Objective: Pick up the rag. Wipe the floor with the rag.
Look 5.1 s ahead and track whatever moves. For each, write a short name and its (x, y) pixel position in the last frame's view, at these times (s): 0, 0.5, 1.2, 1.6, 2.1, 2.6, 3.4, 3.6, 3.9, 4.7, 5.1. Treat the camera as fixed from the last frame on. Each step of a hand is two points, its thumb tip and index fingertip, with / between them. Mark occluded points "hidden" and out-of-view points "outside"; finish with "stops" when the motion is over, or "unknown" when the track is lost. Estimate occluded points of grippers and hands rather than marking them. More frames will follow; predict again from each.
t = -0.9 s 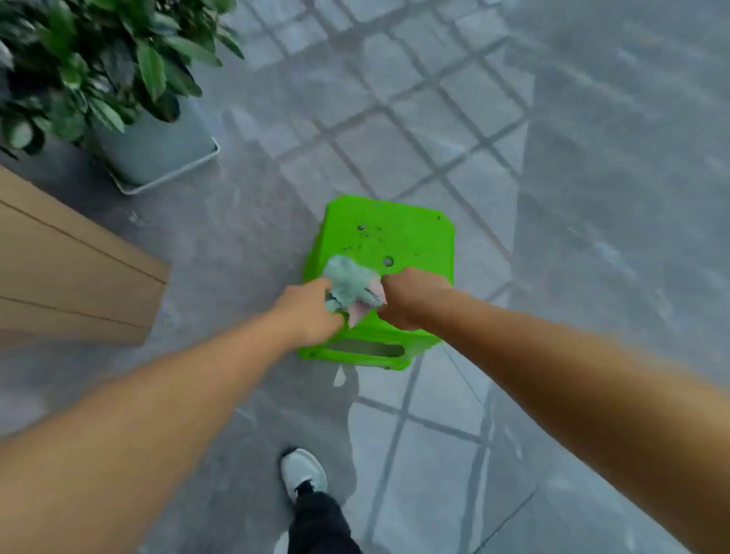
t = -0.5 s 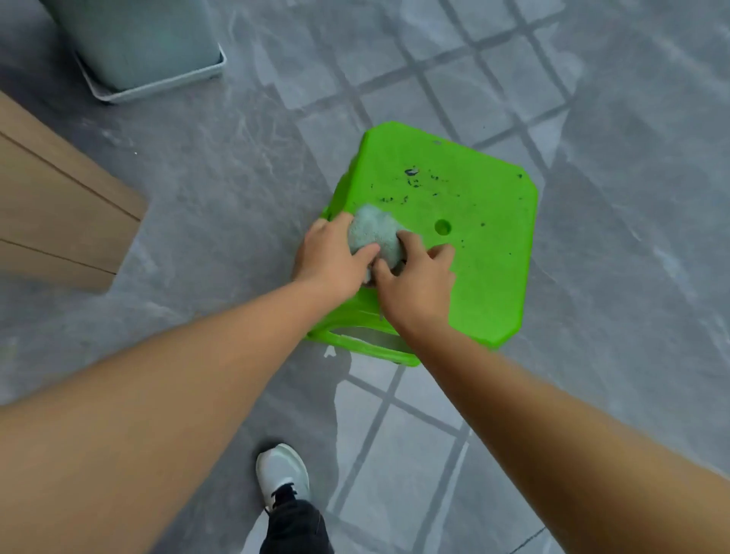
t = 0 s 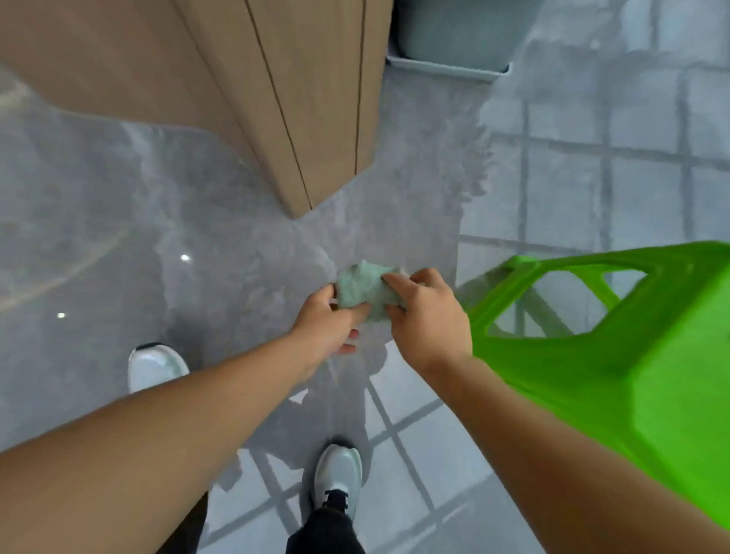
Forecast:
green and pink rag: (367, 288) (327, 207) (349, 203) (369, 187) (304, 239) (309, 232) (239, 194) (210, 157) (250, 208) (200, 160) (190, 144)
left hand: (370, 306)/(362, 297) (297, 254)/(264, 220) (293, 264)/(250, 223) (292, 261)/(249, 221) (294, 264)/(249, 221) (265, 259)/(241, 234) (218, 257)/(188, 251) (218, 256)/(187, 251) (218, 257)/(185, 249) (221, 260)/(191, 254) (221, 259)/(191, 254)
right hand: (393, 302)/(383, 272) (317, 219)/(335, 190) (318, 219)/(348, 189) (358, 200)/(364, 179) (302, 260)/(294, 238) (299, 250)/(304, 226) (219, 224)/(234, 186) (192, 182)/(204, 148) (244, 234)/(246, 202) (200, 178)/(189, 156) (203, 166)/(185, 145)

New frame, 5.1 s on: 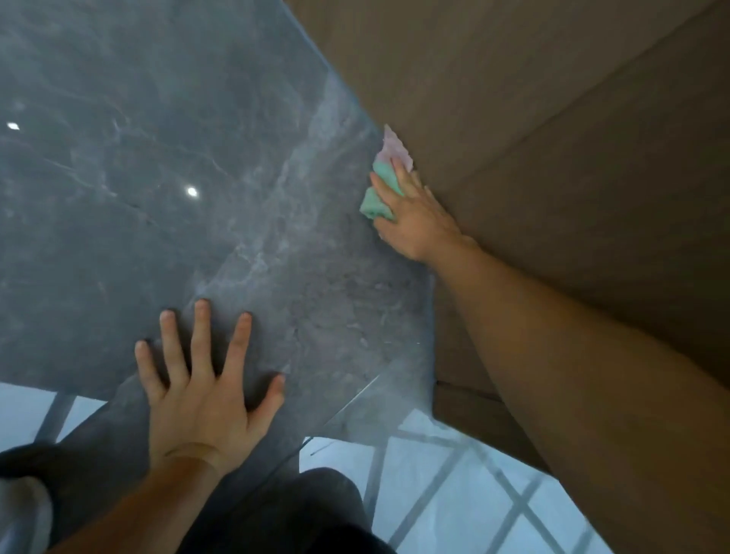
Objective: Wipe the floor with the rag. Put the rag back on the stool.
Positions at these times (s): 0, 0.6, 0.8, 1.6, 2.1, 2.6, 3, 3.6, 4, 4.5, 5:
green and pink rag: (387, 177) (394, 198) (396, 194) (402, 220) (403, 395) (547, 465) (368, 447) (422, 449) (370, 477) outside hidden
left hand: (276, 378)/(236, 319) (275, 372)/(235, 314) (274, 374)/(236, 314) (276, 373)/(236, 313) (281, 374)/(243, 315) (280, 374)/(242, 315) (281, 376)/(242, 316) (280, 372)/(242, 312) (280, 376)/(242, 314) outside unknown
right hand: (374, 217)/(376, 170) (349, 218)/(375, 186) (363, 217)/(384, 180) (371, 241)/(391, 208) (370, 431)/(383, 384) (505, 463)/(543, 438) (344, 500)/(341, 442) (371, 438)/(413, 410) (402, 484)/(404, 455) outside unknown

